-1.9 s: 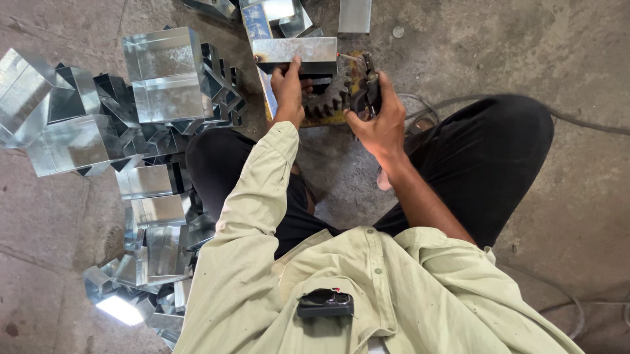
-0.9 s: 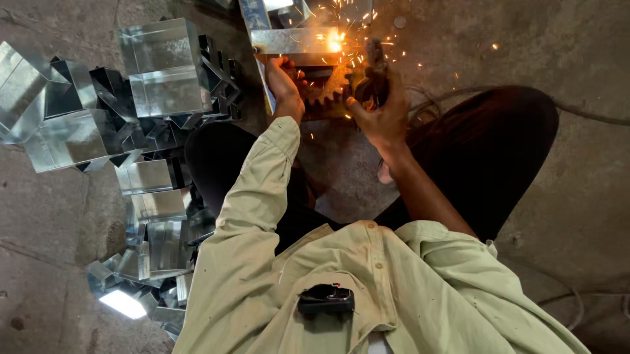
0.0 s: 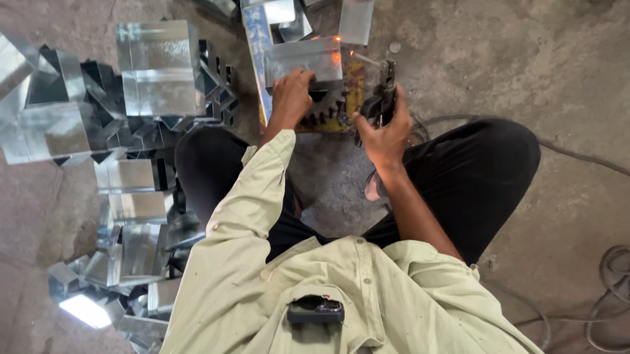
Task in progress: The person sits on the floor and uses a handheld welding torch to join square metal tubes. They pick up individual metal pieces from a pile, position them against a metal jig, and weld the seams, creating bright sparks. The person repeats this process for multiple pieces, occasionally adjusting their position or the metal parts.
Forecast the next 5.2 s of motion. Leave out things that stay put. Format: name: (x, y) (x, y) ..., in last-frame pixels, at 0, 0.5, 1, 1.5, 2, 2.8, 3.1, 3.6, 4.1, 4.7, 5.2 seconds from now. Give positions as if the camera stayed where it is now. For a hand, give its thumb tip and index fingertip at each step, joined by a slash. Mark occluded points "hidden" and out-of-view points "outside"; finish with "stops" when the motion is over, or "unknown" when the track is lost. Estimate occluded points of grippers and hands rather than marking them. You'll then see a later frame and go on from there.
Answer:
welding torch (electrode holder): (382, 101) (377, 103) (380, 97) (387, 98) (382, 101) (378, 104) (374, 103) (375, 99) (380, 99) (381, 105) (376, 115)
galvanized sheet-metal box: (303, 64) (321, 79) (322, 70) (322, 79) (322, 79) (300, 59) (303, 60) (301, 57) (304, 58) (301, 55) hidden
left hand: (305, 87)/(313, 76) (311, 73)/(315, 65) (310, 72)/(314, 55) (285, 45)/(282, 28) (296, 52)/(286, 34) (297, 60)/(303, 68) (299, 64)/(307, 73) (293, 62)/(299, 69) (279, 66)/(294, 75) (300, 46)/(302, 47) (182, 9)/(169, 2)
right hand: (358, 112)/(386, 84) (354, 114)/(386, 83) (357, 114)/(375, 88) (367, 114)/(388, 88) (359, 113)/(388, 84) (356, 115)/(386, 84) (352, 117)/(378, 85) (354, 119)/(372, 83) (360, 113)/(382, 87) (358, 117)/(386, 87) (353, 124)/(378, 98)

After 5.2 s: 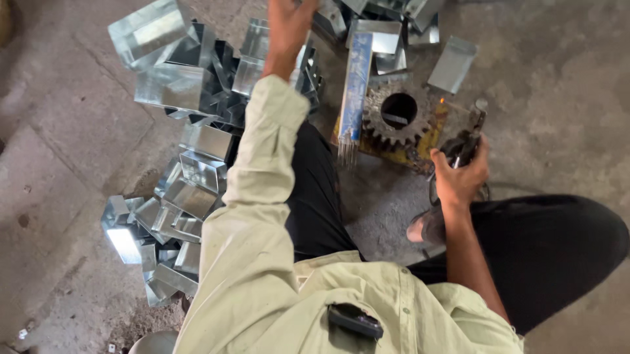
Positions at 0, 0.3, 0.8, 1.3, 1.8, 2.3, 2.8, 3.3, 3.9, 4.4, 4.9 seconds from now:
welding torch (electrode holder): (463, 148) (453, 147) (454, 149) (466, 141) (463, 136) (468, 138) (471, 138) (468, 136) (477, 136) (481, 139) (474, 141)
galvanized sheet-metal box: (150, 31) (150, 31) outside (403, 92) (405, 96) (409, 97) (409, 97) (409, 97) (409, 97) (412, 97) (418, 97)
left hand: outside (194, 62)/(193, 47) (190, 17)/(162, 2) (394, 110)/(415, 76) (395, 113)/(416, 74) (383, 84)/(387, 65) (380, 77)/(384, 64) (384, 76)/(388, 65) (382, 72)/(388, 55) (405, 118)/(411, 73) (396, 107)/(416, 68)
right hand: (436, 149)/(472, 132) (427, 153)/(458, 137) (428, 151)/(462, 134) (440, 141)/(487, 132) (437, 139)/(488, 123) (440, 138)/(488, 127) (443, 140)/(490, 128) (443, 141)/(483, 126) (453, 139)/(492, 124) (452, 138)/(500, 129) (448, 141)/(492, 130)

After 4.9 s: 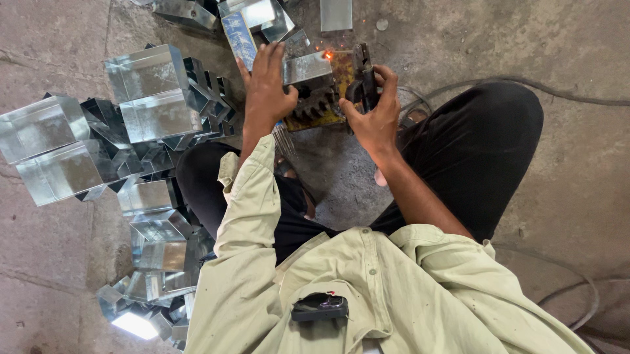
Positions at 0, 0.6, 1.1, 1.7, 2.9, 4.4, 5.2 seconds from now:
welding torch (electrode holder): (364, 87) (368, 85) (372, 83) (376, 84) (356, 97) (355, 94) (360, 94)
galvanized sheet-metal box: (300, 70) (302, 75) (303, 78) (249, 68) (279, 64) (276, 62) (282, 65)
left hand: (289, 89)/(281, 44) (270, 74)/(265, 37) (298, 98)/(291, 68) (263, 81)/(264, 78) (275, 67)/(275, 76) (251, 69)/(254, 74) (272, 69)/(278, 76)
right hand: (343, 99)/(373, 68) (351, 98)/(382, 66) (349, 96)/(386, 66) (352, 96)/(387, 68) (337, 110)/(362, 77) (341, 111)/(346, 85) (340, 107)/(367, 74)

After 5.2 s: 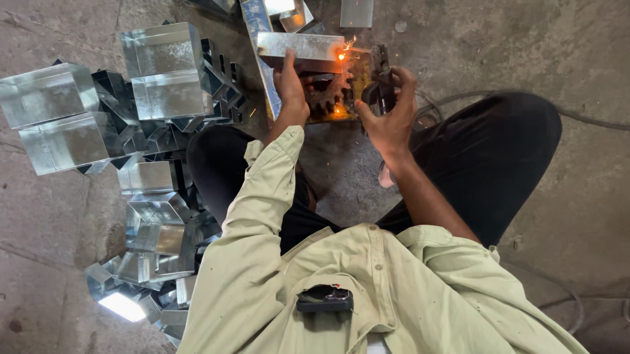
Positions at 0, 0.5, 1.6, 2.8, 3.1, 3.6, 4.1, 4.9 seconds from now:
galvanized sheet-metal box: (300, 51) (302, 56) (320, 69) (318, 67) (318, 67) (318, 67) (303, 30) (310, 45)
left hand: (289, 54)/(294, 62) (316, 53)/(306, 37) (297, 41)/(295, 29) (277, 30)/(281, 26) (278, 31)/(279, 25) (271, 29)/(265, 15) (316, 57)/(292, 49) (292, 54)/(290, 63)
right hand: (358, 99)/(391, 69) (360, 98)/(396, 68) (358, 98)/(392, 67) (360, 95)/(388, 69) (364, 99)/(393, 71) (366, 91)/(403, 62) (367, 93)/(405, 64) (362, 103)/(393, 69)

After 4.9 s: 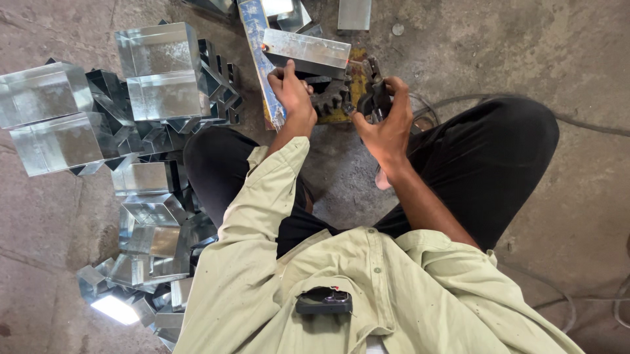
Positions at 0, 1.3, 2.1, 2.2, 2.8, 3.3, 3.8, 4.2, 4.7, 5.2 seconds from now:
welding torch (electrode holder): (376, 98) (383, 92) (404, 107) (406, 106) (384, 108) (366, 102) (368, 99) (365, 88) (374, 88) (382, 80)
shiny sheet-metal box: hidden hidden (256, 234) (256, 234) (256, 234) (251, 245) (258, 261) (260, 255) (260, 255) hidden
left hand: (289, 61)/(287, 70) (306, 47)/(306, 45) (191, 219)/(178, 219) (194, 251)/(178, 257) (240, 261)/(222, 274) (258, 252)/(255, 254) (265, 271)/(264, 271) (193, 255)/(184, 262) (211, 308)/(200, 293) (196, 289)/(192, 284)
right hand: (356, 110)/(387, 79) (361, 108)/(394, 79) (391, 81)/(398, 84) (390, 80)/(400, 84) (370, 102)/(403, 71) (362, 104)/(367, 81) (361, 100)/(368, 79) (364, 95)/(368, 73) (373, 93)/(376, 70) (372, 90)/(409, 47)

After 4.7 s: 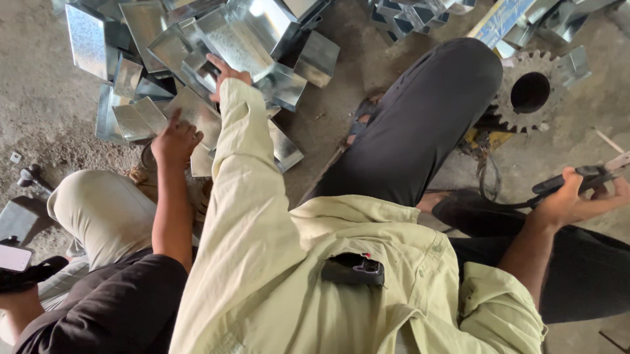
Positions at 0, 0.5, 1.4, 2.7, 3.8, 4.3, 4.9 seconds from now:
welding torch (electrode holder): (581, 178) (577, 176) (572, 185) (583, 181) (578, 175) (571, 184) (564, 182)
shiny sheet-metal box: hidden hidden hidden hidden (305, 41) (330, 30) (335, 34)
left hand: (177, 140)/(181, 115) (199, 114)/(199, 105) (344, 108)/(342, 103) (214, 41)/(222, 23) (224, 84)/(221, 89) (233, 52)/(231, 62) (359, 131)/(358, 130)
right hand: (570, 178)/(610, 176) (566, 173)/(625, 185) (576, 176)/(616, 183) (589, 171)/(624, 170) (585, 172)/(620, 168) (583, 177)/(596, 175) (583, 173)/(591, 174)

